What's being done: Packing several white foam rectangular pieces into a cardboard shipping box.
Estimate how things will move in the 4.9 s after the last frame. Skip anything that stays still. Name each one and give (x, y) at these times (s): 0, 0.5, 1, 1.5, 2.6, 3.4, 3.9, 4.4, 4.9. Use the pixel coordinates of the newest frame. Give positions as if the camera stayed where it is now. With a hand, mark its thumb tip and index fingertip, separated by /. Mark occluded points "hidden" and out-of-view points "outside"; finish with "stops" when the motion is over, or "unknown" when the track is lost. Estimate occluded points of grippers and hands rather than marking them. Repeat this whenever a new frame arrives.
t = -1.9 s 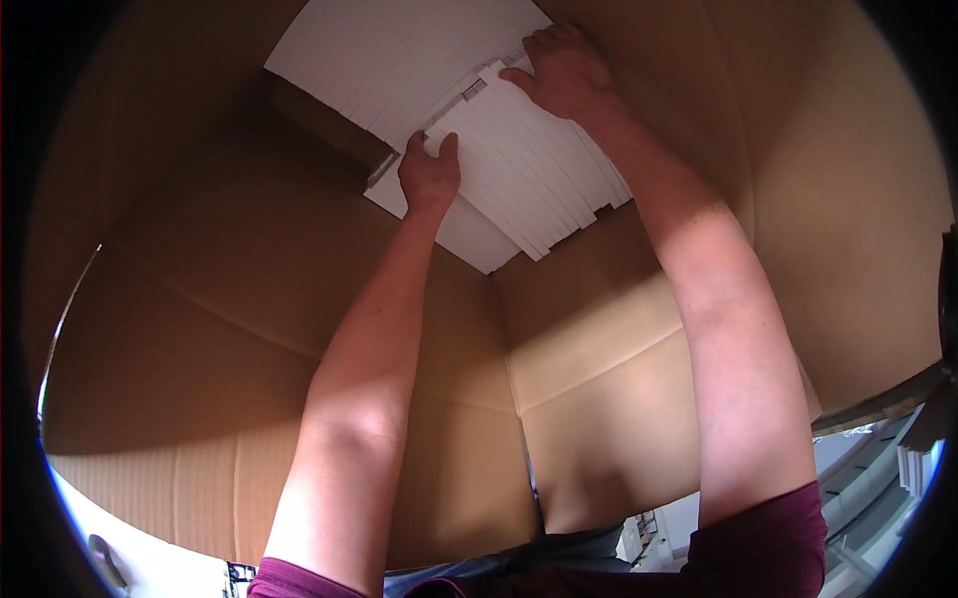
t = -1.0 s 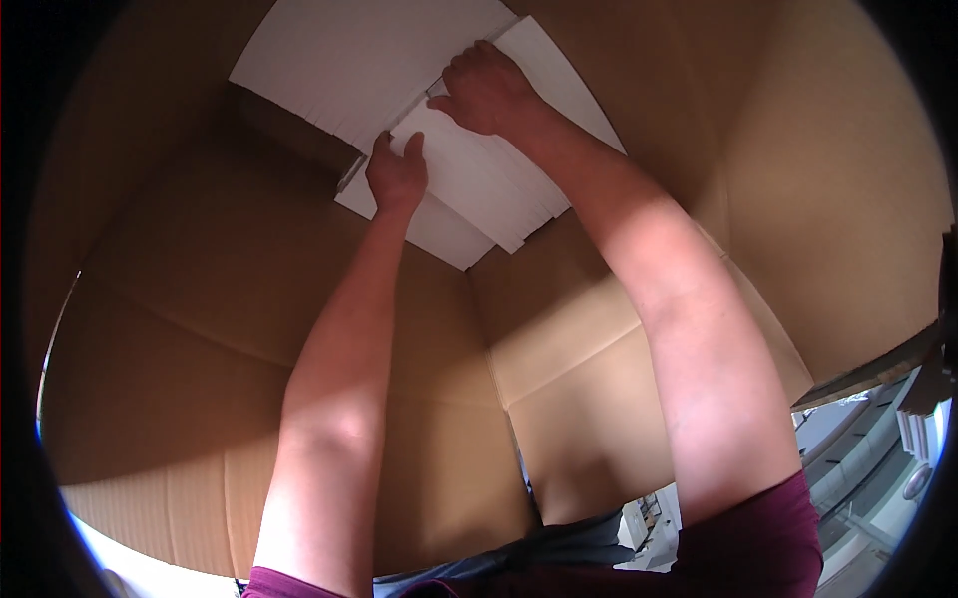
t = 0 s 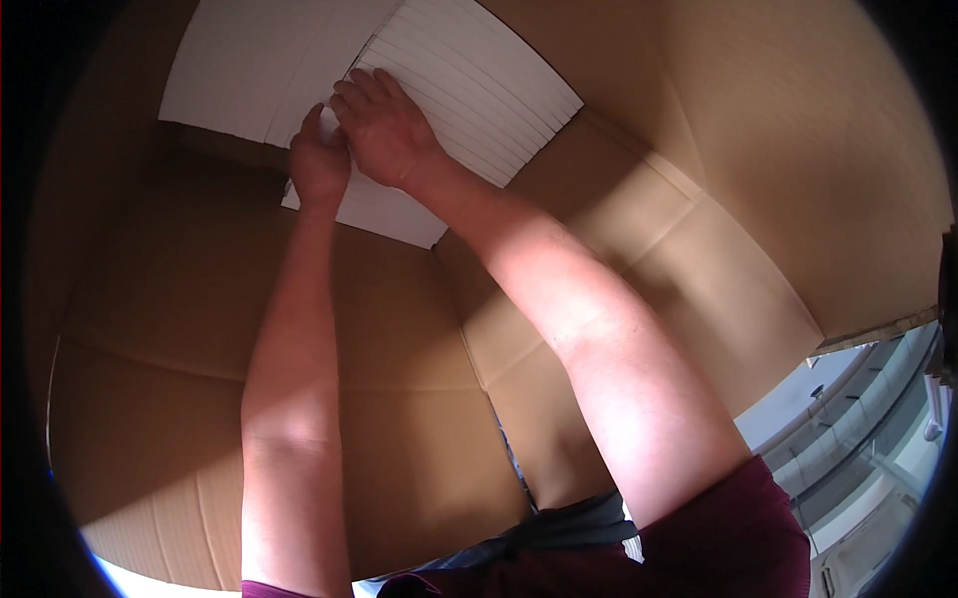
left hand: (341, 126)/(317, 102) (351, 124)/(324, 108) (360, 127)/(316, 119) (294, 139)/(282, 150) (568, 309)/(544, 295) unknown
right hand: (352, 129)/(338, 98) (377, 197)/(366, 172) (406, 231)/(419, 192) (415, 260)/(423, 238) (513, 259)/(499, 244) (817, 384)/(813, 334) (870, 351)/(857, 298) unknown

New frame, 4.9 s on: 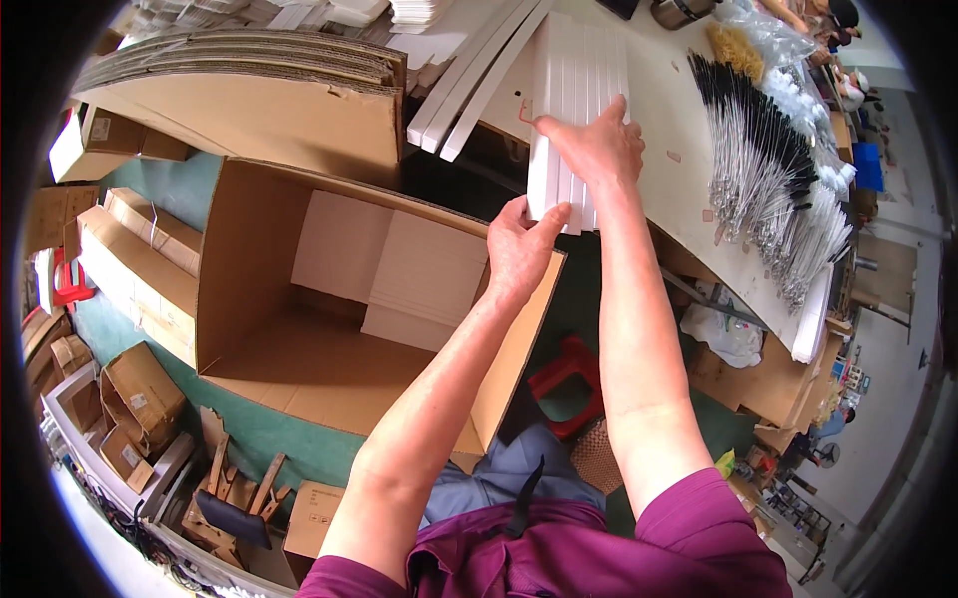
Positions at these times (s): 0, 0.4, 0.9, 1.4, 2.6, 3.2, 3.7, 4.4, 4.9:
bundle of white rectangular pieces: (578, 120) (606, 171) (610, 183) (607, 189) (601, 198) (597, 195) (627, 221) (437, 335) (415, 338)
left hand: (566, 207)/(552, 207) (588, 213)/(574, 214) (585, 205)/(568, 205) (591, 230)/(566, 216) (582, 214)/(557, 209) (590, 221)/(546, 181) (601, 280)/(560, 240) (428, 348)/(429, 349) (402, 335)/(407, 350)
right hand: (547, 126)/(632, 107) (595, 182)/(641, 152) (609, 211)/(657, 179) (613, 206)/(663, 182) (626, 221)/(610, 208) (620, 213)/(601, 204) (663, 257)/(630, 246) (451, 306)/(450, 312) (407, 312)/(429, 309)

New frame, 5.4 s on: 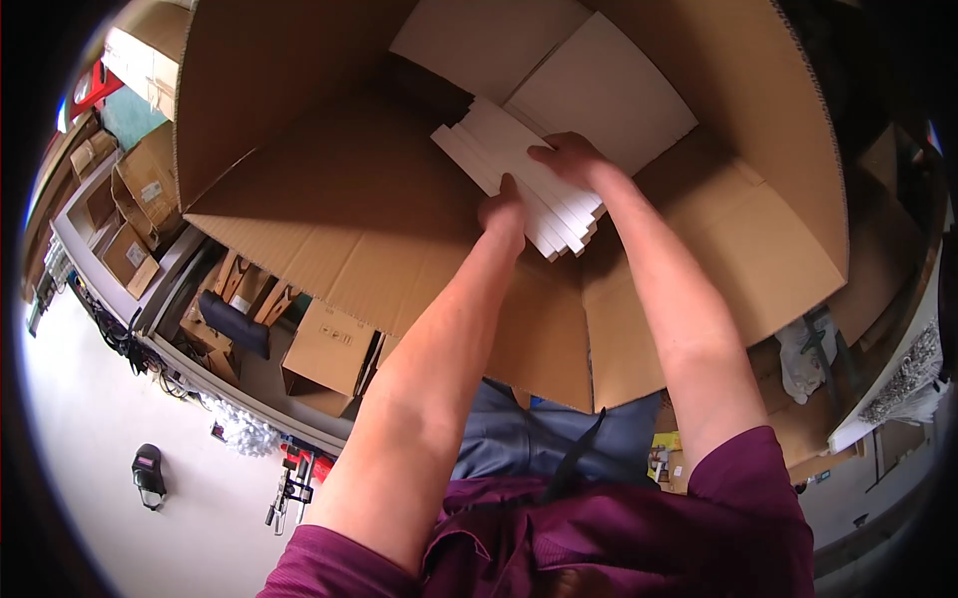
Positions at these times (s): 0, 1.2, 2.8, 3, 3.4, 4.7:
left hand: (506, 174)/(506, 201) (526, 182)/(528, 192) (488, 137)/(458, 103) (486, 136)/(455, 102) (497, 138)/(461, 104) (480, 174)/(460, 147)
right hand: (530, 153)/(541, 151) (537, 152)/(546, 146) (528, 159)/(550, 140) (528, 165)/(550, 142) (532, 176)/(551, 150) (537, 220)/(538, 222)

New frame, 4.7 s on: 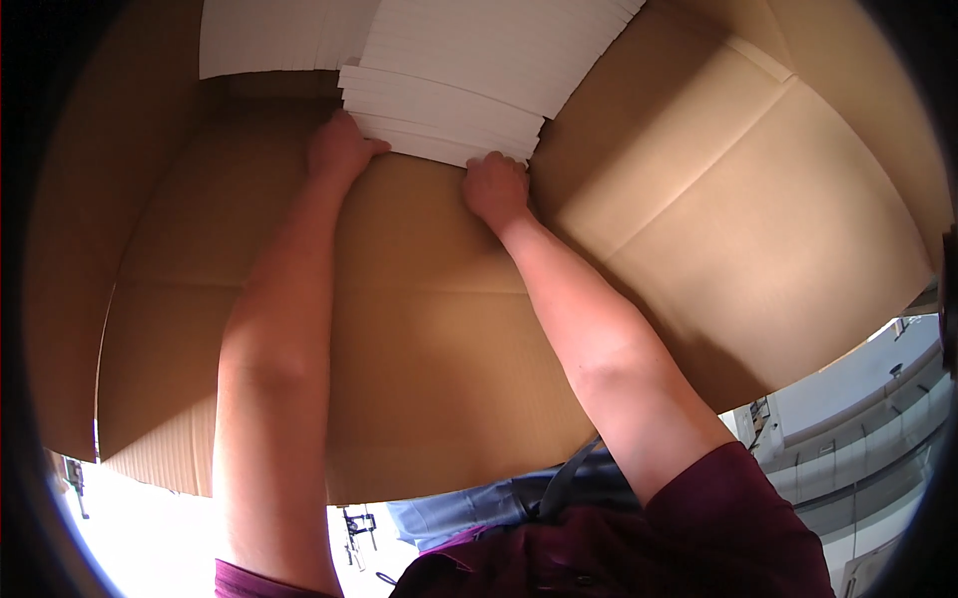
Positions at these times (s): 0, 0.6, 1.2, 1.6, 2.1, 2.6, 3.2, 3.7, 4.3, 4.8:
bundle of white rectangular pieces: (437, 120) (442, 114) (442, 118) (436, 112) (433, 113) (444, 113) (430, 111) (424, 118) (430, 103) (415, 123)
left hand: (385, 146)/(350, 123) (362, 135)/(343, 123) (356, 135)/(337, 123) (362, 134)/(353, 125) (364, 89)/(343, 63) (377, 84)/(356, 68) (380, 105)/(360, 93) (363, 137)/(342, 128) (365, 128)/(342, 123) (363, 147)/(344, 135)
right hand: (476, 173)/(479, 172) (475, 160)/(486, 163) (443, 165)/(484, 159) (448, 165)/(478, 173) (450, 163)/(480, 170) (455, 164)/(483, 172) (500, 148)/(514, 146) (505, 139)/(518, 141) (510, 122)/(525, 121) (508, 136)/(520, 136)

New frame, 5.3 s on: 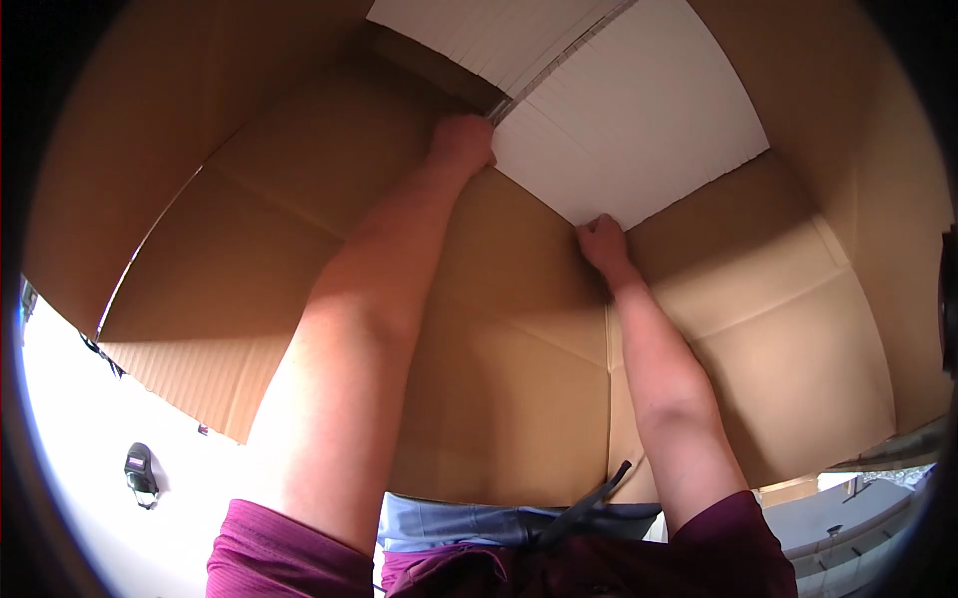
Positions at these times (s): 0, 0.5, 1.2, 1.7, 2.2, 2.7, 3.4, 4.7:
bundle of white rectangular pieces: (557, 172) (563, 196) stops
small bundle of white rectangular pieces: hidden hidden hidden hidden hidden (869, 525) (750, 448) (567, 24)
left hand: (492, 164)/(478, 144) (516, 159)/(512, 149) (839, 346)/(863, 267) (667, 419)/(666, 370) (590, 401)/(582, 356) (691, 528)/(686, 452) (715, 494)/(705, 390) (589, 52)/(557, 15)
right hand: (583, 225)/(591, 229) (588, 223)/(592, 227) (795, 326)/(784, 318) unknown

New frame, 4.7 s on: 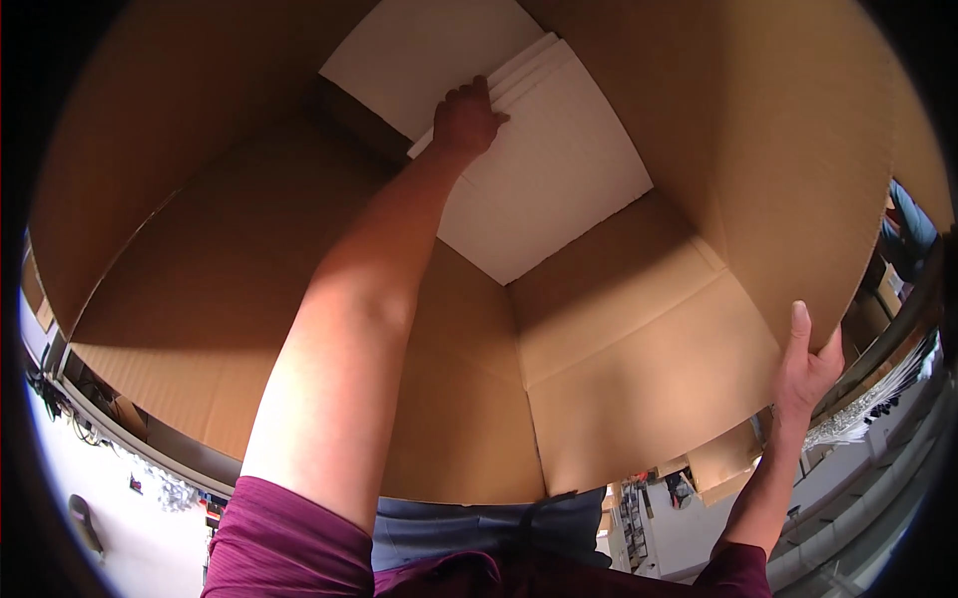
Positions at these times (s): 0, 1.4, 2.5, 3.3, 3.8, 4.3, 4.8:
left hand: (501, 116)/(478, 82) (514, 165)/(486, 149) (593, 248)/(573, 238) (600, 253)/(580, 244) (581, 257)/(563, 247) (532, 308)/(516, 285) (570, 418)/(550, 386)
right hand: (804, 304)/(807, 291) (803, 292)/(810, 273) (807, 280)/(814, 262) (811, 283)/(817, 267) (797, 279)/(801, 263) (770, 271)/(784, 246) (857, 377)/(864, 371)

